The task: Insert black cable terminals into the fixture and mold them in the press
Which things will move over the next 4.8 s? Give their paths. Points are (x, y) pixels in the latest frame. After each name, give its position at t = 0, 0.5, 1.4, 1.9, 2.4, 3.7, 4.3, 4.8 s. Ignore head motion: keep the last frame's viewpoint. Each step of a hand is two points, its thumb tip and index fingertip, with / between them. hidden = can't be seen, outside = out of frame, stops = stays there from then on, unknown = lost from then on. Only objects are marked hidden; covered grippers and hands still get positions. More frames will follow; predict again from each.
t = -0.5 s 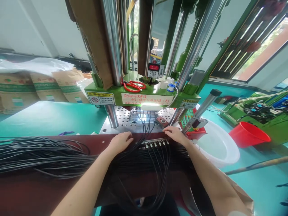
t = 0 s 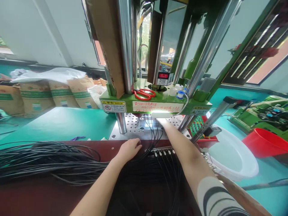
small bunch of black cables: (154, 133) (154, 133) (155, 134) (155, 134) (164, 140) (72, 121) (101, 140) (101, 140)
left hand: (141, 145)/(140, 146) (140, 144)/(140, 145) (157, 128)/(159, 129) (159, 126)/(158, 126) (165, 129)/(171, 131) (76, 109)/(79, 108) (83, 150)/(83, 151) (46, 181)/(51, 167)

